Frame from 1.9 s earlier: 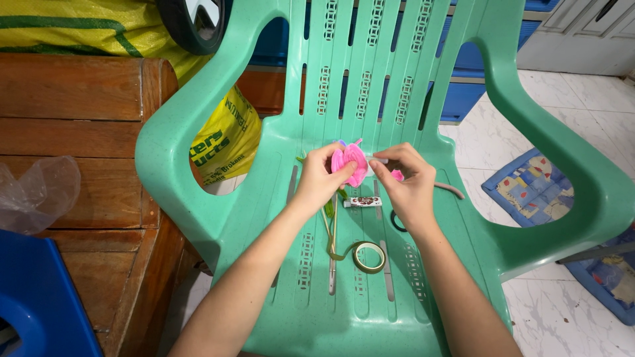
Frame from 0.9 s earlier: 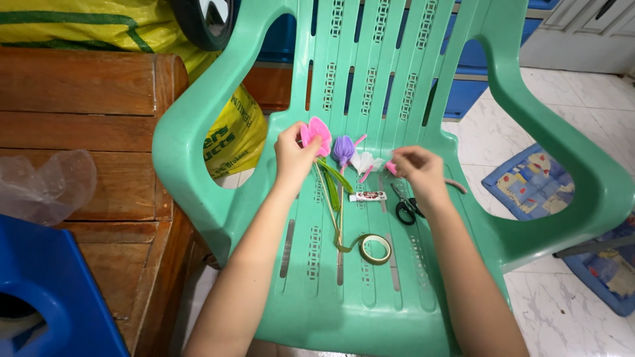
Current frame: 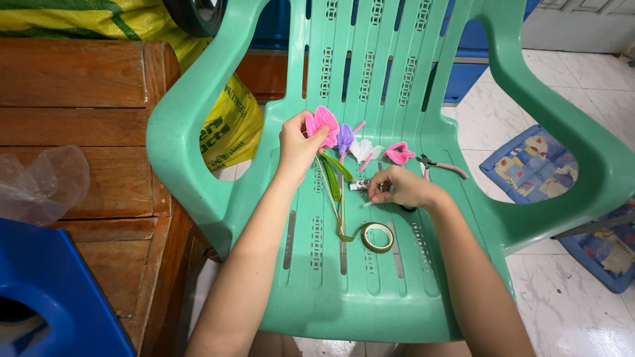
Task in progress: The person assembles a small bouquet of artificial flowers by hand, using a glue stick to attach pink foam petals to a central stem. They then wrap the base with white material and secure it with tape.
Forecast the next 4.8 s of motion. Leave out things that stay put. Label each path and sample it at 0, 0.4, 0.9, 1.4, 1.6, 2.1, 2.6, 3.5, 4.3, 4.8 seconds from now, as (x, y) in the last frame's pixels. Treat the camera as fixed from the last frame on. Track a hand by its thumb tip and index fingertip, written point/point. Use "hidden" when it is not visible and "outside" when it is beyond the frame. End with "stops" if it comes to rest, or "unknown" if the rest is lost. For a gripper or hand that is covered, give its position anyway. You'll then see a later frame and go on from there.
pink tulip flower head: (322, 127) (327, 131) (342, 138) (353, 137) (349, 135) (349, 135) (350, 136) (353, 136) stops
single pink petal: (399, 154) (399, 154) (398, 152) (389, 136) (382, 136) stops
left hand: (327, 127)/(324, 132) (330, 132)/(330, 129) (347, 140)/(348, 138) (359, 137)/(359, 137) (354, 133)/(354, 132) (353, 132)/(351, 133) (353, 133)/(352, 132) stops
right hand: (373, 204)/(372, 199) (404, 157)/(401, 154) (407, 158)/(402, 150) (388, 143)/(389, 138) (380, 145)/(383, 143) stops

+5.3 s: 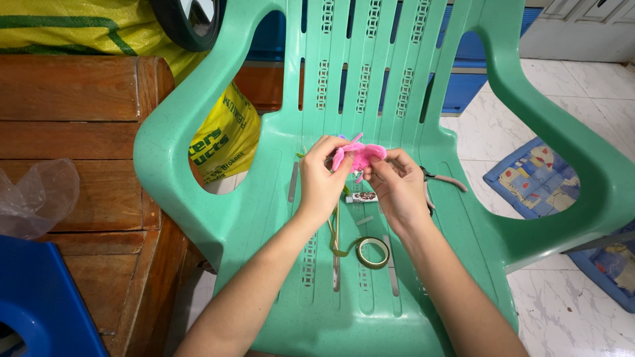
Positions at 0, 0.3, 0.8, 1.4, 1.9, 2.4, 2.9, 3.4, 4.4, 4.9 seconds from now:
pink tulip flower head: (349, 155) (351, 155) (352, 155) (352, 155) (352, 156) (347, 153) (338, 186) (353, 173) (374, 148) (370, 145)
left hand: (350, 155)/(352, 147) (350, 156)/(350, 148) (349, 156)/(350, 147) (348, 158)/(349, 146) (347, 159)/(350, 147) (347, 153)/(346, 138) (362, 174)/(361, 181) (355, 169)/(366, 161) (359, 159)/(359, 141) (360, 161)/(356, 147)
right hand: (375, 159)/(376, 157) (375, 160)/(376, 157) (373, 161)/(375, 158) (370, 163)/(373, 158) (366, 163)/(371, 159) (382, 155)/(381, 154) (359, 195)/(346, 167) (373, 183)/(374, 163) (389, 151)/(387, 125) (382, 154)/(382, 124)

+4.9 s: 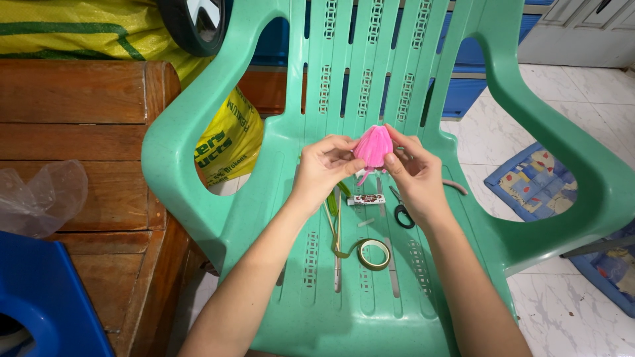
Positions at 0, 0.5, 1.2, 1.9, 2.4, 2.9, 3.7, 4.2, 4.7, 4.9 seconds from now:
left hand: (363, 162)/(359, 149) (355, 151)/(358, 149) (358, 156)/(359, 148) (358, 158)/(357, 152) (358, 161)/(356, 153) (356, 164)/(355, 153) (354, 165)/(352, 153) (359, 164)/(354, 120) (359, 164)/(358, 126) (358, 165)/(355, 134)
right hand: (385, 155)/(385, 126) (387, 153)/(390, 124) (369, 167)/(381, 127) (363, 170)/(374, 131) (362, 172)/(373, 131) (362, 175)/(374, 131) (361, 176)/(370, 133) (366, 168)/(381, 128) (371, 164)/(381, 131) (373, 162)/(384, 132)

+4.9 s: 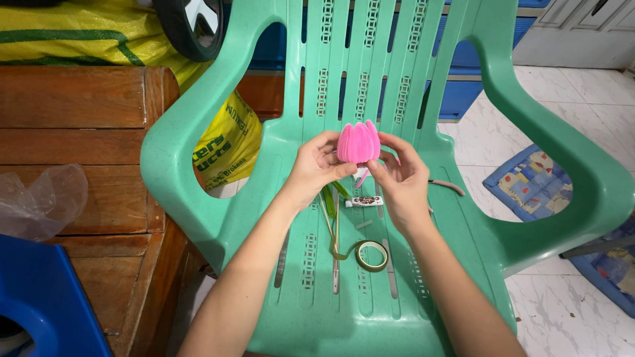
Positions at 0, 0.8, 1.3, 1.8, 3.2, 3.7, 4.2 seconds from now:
pink tulip flower head: (358, 143) (359, 146) (360, 146) (358, 150) (368, 174) stops
left hand: (354, 166)/(351, 136) (351, 161)/(360, 153) (356, 166)/(359, 145) (356, 169)/(364, 152) (359, 183)/(368, 183) (358, 177)/(366, 180) (357, 177)/(366, 180)
right hand: (368, 164)/(379, 134) (368, 169)/(376, 154) (367, 168)/(382, 144) (363, 171)/(375, 151) (373, 176)/(383, 157) (376, 177)/(374, 165) (377, 175)/(372, 164)

